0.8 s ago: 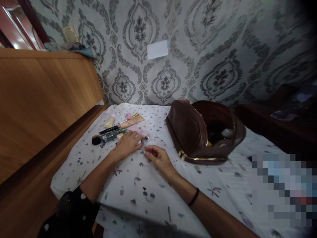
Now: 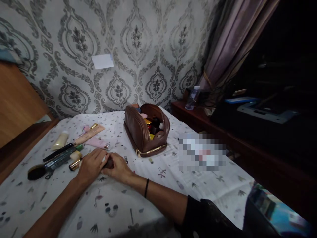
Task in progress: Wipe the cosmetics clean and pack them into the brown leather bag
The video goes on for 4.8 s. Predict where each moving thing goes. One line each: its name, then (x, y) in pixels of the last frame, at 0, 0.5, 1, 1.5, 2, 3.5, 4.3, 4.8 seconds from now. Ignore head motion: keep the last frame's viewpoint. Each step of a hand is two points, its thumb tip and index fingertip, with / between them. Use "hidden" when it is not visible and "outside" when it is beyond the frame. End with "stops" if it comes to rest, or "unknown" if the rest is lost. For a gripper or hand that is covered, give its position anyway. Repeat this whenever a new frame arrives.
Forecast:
small green jar with dark lid: (107, 163) (107, 162) (112, 157) (107, 154) (108, 153) (111, 142) (110, 144) (110, 148)
white wipe: (106, 157) (103, 154) (110, 155) (107, 151) (104, 148) (105, 157) (98, 153) (99, 154)
left hand: (107, 155)/(105, 159) (104, 154)/(108, 149) (108, 159)/(115, 152) (101, 147)/(107, 142) (101, 149)/(106, 143) (107, 154)/(110, 152) (100, 149)/(101, 155) (101, 150)/(103, 150)
right hand: (101, 172)/(103, 160) (99, 174)/(103, 158) (101, 166)/(107, 157) (103, 158)/(108, 151) (105, 157)/(109, 148) (109, 151)/(117, 142) (109, 150)/(114, 144) (111, 147)/(112, 147)

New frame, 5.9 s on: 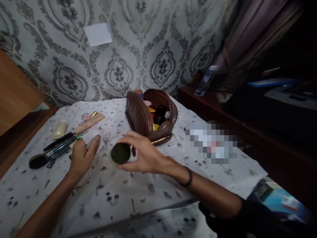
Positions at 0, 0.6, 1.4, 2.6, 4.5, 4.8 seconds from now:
small green jar with dark lid: (120, 153) (178, 148) (184, 115) hidden hidden hidden
white wipe: (91, 139) (151, 140) (149, 142) (150, 141) (148, 142) (139, 147)
left hand: (101, 137)/(98, 147) (147, 133)/(152, 136) (144, 134)/(149, 139) (146, 133)/(150, 136) (145, 135)/(150, 136) (145, 136)/(151, 137)
right hand: (119, 164)/(118, 146) (180, 154)/(168, 140) (178, 120)/(177, 105) (146, 123)/(148, 124) unknown

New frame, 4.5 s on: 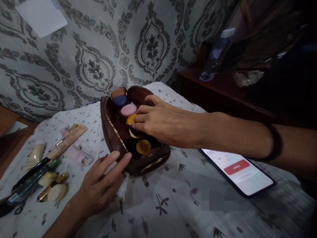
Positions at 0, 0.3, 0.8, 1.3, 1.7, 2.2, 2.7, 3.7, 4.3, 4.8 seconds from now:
white wipe: (122, 188) (114, 193) (102, 200) (97, 204) (102, 192) (103, 188) (103, 195) (99, 187) hidden hidden
left hand: (119, 173)/(127, 173) (116, 180)/(127, 179) (92, 198)/(103, 199) (97, 195)/(103, 197) (102, 187)/(105, 190) (104, 181)/(105, 187) (104, 192)/(108, 185) (97, 192)/(100, 184) (62, 150)/(61, 144) (20, 146)/(30, 136)

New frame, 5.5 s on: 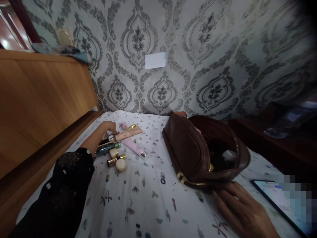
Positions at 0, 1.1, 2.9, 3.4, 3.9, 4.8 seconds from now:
white wipe: hidden hidden (183, 194) (154, 159) (155, 159) (160, 159)
pink tube with silver cap: (134, 147) (134, 147) (150, 157) (153, 188) (153, 184) (146, 194)
small pink cosmetic container: (124, 126) (128, 138) (131, 151) stops
left hand: (120, 130)/(117, 127) (126, 151)/(133, 145) (179, 184)/(181, 171) (159, 161)/(158, 157) unknown
right hand: (218, 196)/(211, 194) (217, 199)/(213, 199) (177, 169)/(161, 165) (172, 184)/(159, 187) (171, 187)/(158, 187) (157, 213)/(149, 195)

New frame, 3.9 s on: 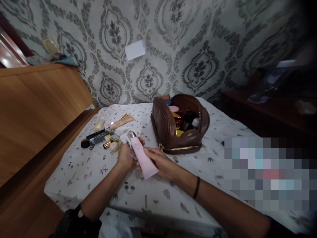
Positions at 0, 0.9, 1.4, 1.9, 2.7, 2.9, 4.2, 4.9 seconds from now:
white wipe: (133, 133) (132, 130) (118, 148) (126, 153) (138, 160) (129, 157) (117, 160) (135, 163)
pink tube with silver cap: (143, 157) (136, 165) (135, 156) (128, 160) (118, 159) (134, 160) (130, 162) (116, 160)
right hand: (142, 148)/(137, 153) (129, 163)/(129, 157) (128, 166)/(135, 157) (136, 168)/(136, 161) (137, 167)/(137, 163) (137, 168)/(136, 162) (137, 169)/(137, 164) (136, 171)/(135, 152)

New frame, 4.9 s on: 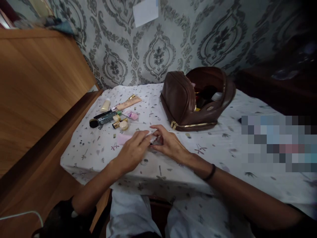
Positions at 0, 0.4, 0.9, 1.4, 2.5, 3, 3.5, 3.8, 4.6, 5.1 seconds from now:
white wipe: (150, 138) (120, 133) (114, 140) (138, 139) (148, 139) (116, 139) (119, 134) (129, 137) (119, 134) (122, 129)
pink tube with silver cap: (127, 139) (136, 142) (134, 145) (142, 143) (126, 140) (134, 142) (135, 141) (138, 140) (125, 130) (127, 115)
left hand: (145, 142)/(151, 136) (121, 140)/(126, 135) (118, 139)/(121, 137) (133, 148)/(138, 138) (142, 146)/(149, 136) (116, 143)/(121, 135) (121, 139)/(126, 135) (129, 143)/(136, 134) (104, 116)/(114, 116) (122, 129)/(127, 125)
right hand: (150, 146)/(149, 129) (151, 147)/(147, 137) (149, 146)/(147, 141) (146, 144)/(145, 143) (146, 144)/(149, 142) (146, 145)/(146, 140) (146, 145)/(146, 140) (146, 143)/(144, 137) (137, 138)/(138, 142) (129, 134)/(133, 137)

